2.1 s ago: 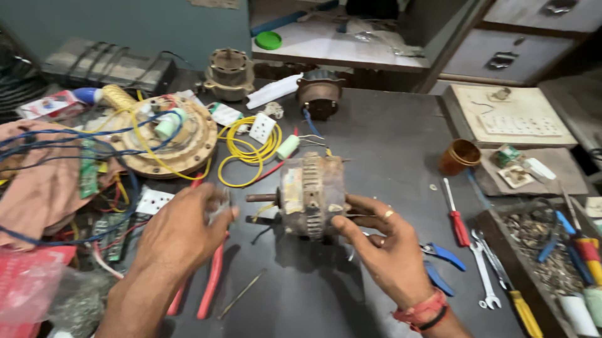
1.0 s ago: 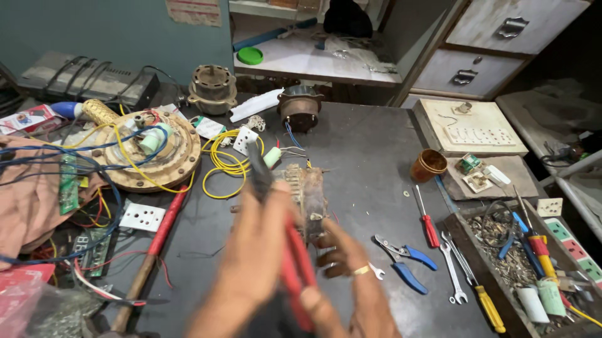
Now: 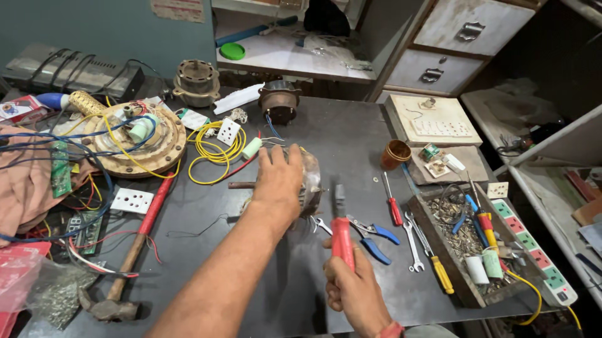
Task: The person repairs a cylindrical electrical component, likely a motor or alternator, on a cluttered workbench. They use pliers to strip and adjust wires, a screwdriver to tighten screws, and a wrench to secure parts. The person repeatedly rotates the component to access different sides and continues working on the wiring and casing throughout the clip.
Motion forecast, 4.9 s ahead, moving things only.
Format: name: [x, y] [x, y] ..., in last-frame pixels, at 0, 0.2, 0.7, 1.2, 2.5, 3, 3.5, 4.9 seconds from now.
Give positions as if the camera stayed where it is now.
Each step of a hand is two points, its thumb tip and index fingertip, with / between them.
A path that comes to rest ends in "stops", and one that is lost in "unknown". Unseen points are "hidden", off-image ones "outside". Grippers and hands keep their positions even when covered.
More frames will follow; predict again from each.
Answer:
rusty cylindrical electric motor: [296, 183] [298, 181] [292, 175] [294, 184] [293, 189] [294, 187] [295, 185] [282, 182]
red-handled combination pliers: [341, 230] [346, 223] [370, 188] [417, 189] [426, 198] [394, 223] [335, 227] [321, 241]
left hand: [288, 202]/[293, 149] [284, 200]/[292, 152] [289, 205]/[294, 147] [284, 202]/[289, 153] [280, 201]/[287, 154] [277, 201]/[289, 155] [277, 203]/[289, 154] [272, 205]/[278, 149]
right hand: [330, 264]/[324, 247] [335, 257]/[329, 239] [352, 245]/[347, 224] [375, 240]/[371, 215] [377, 243]/[371, 230] [357, 250]/[354, 245] [321, 264]/[322, 276] [308, 275]/[313, 279]

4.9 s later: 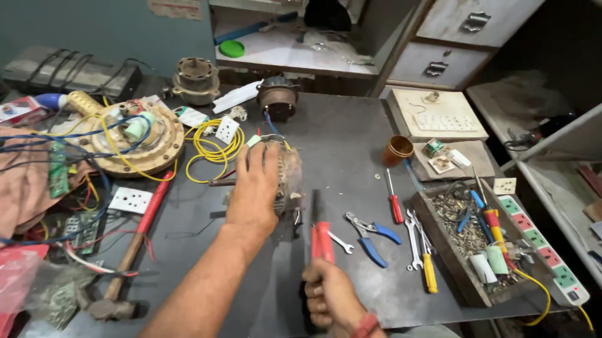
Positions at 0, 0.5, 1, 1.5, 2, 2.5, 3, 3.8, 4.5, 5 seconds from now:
rusty cylindrical electric motor: [280, 180] [283, 181] [282, 169] [268, 173] [269, 174] [269, 176] [262, 182] [258, 182] [254, 183] [251, 181]
red-handled combination pliers: [321, 239] [344, 234] [361, 205] [345, 204] [309, 223] [348, 203] [336, 204] [329, 204] [350, 218] [317, 249]
left hand: [271, 204]/[276, 147] [268, 193]/[275, 143] [270, 201]/[271, 140] [267, 210]/[253, 139] [269, 205]/[257, 139] [265, 207]/[260, 141] [263, 218]/[251, 153] [265, 218]/[246, 152] [246, 222]/[251, 147] [243, 215]/[253, 145]
right hand: [307, 275]/[312, 278] [323, 271]/[330, 279] [337, 248]/[345, 263] [329, 249]/[327, 252] [297, 257]/[309, 266] [341, 230]/[344, 233] [332, 220]/[352, 197] [323, 238]/[336, 230] [341, 227]/[347, 234] [315, 253]/[314, 269]

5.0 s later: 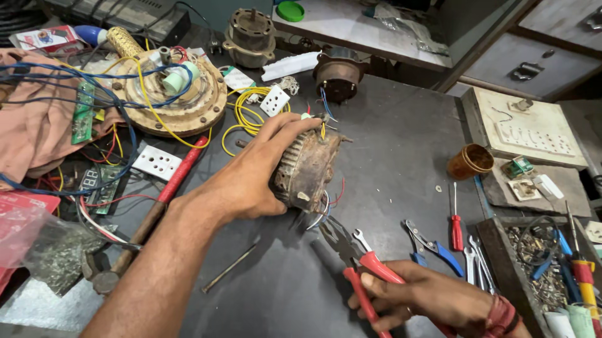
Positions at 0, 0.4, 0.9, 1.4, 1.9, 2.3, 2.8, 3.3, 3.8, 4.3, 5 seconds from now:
rusty cylindrical electric motor: [305, 169] [302, 171] [302, 171] [306, 172] [314, 172] [315, 170] [315, 167] [315, 171] stops
red-handled combination pliers: [363, 267] [355, 254] [355, 255] [334, 265] [325, 268] [332, 263] [324, 260] [326, 266] [328, 276] [327, 259] [323, 261]
left hand: [286, 209]/[317, 124] [282, 209]/[317, 126] [280, 209]/[317, 127] [338, 176]/[315, 128] [353, 157]/[337, 128] [349, 155]/[333, 127] [347, 154]/[337, 127] [348, 156]/[335, 129] [348, 159]/[338, 131] stops
right hand: [363, 273]/[351, 288] [356, 260]/[344, 274] [357, 262]/[351, 282] [325, 266]/[325, 288] [329, 295]/[323, 295] [329, 285]/[334, 294] [344, 290]/[309, 289] [326, 304]/[316, 292] [357, 305]/[305, 303] [353, 290]/[308, 290] [353, 294]/[302, 293]

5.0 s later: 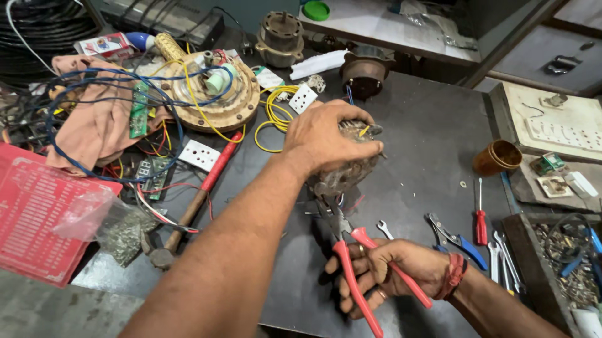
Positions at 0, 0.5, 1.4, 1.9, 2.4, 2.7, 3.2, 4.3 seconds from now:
red-handled combination pliers: [352, 244] [350, 244] [349, 245] [351, 242] [352, 244] [361, 245] [363, 233] [360, 238]
right hand: [379, 274]/[332, 272] [376, 279]/[331, 269] [375, 281]/[328, 268] [376, 279]/[329, 267] [366, 278]/[352, 269] [358, 271]/[359, 268] [373, 258]/[385, 232] [387, 269]/[343, 260]

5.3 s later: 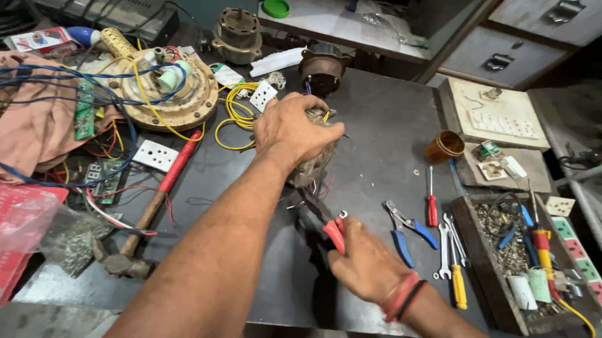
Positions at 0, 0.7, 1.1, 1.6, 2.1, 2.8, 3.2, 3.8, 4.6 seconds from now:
red-handled combination pliers: [333, 230] [345, 243] [356, 230] [372, 206] [340, 215] [359, 211] [380, 184] [365, 206] [372, 204]
left hand: [339, 131]/[325, 112] [333, 125]/[303, 101] [332, 120]/[310, 114] [330, 112]/[309, 112] [330, 111]/[309, 112] [328, 109]/[307, 111] [320, 108]/[298, 111] [323, 108]/[303, 110] [327, 117]/[304, 110]
right hand: [339, 257]/[346, 231] [333, 265]/[334, 247] [342, 251]/[338, 235] [348, 235]/[352, 209] [339, 233]/[318, 226] [349, 238]/[344, 222] [356, 230]/[346, 231] [339, 238]/[333, 226] [361, 230]/[387, 217]

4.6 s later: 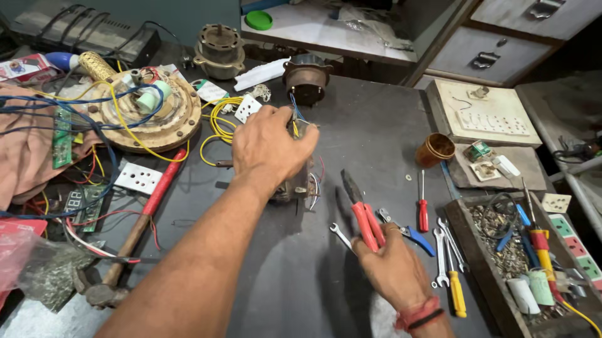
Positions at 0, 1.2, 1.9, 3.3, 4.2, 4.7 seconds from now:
rusty cylindrical electric motor: [284, 169] [283, 180] [276, 178] [303, 174] [297, 180] [302, 184]
left hand: [311, 129]/[288, 123] [282, 153]/[285, 137] [268, 139]/[285, 148] [300, 205]/[271, 142] [277, 202]/[256, 193] [244, 209]/[224, 178]
right hand: [355, 241]/[382, 225] [303, 209]/[301, 209] [305, 201]/[305, 186] [320, 188]/[329, 168] [336, 170]/[331, 162] [343, 173]/[342, 166]

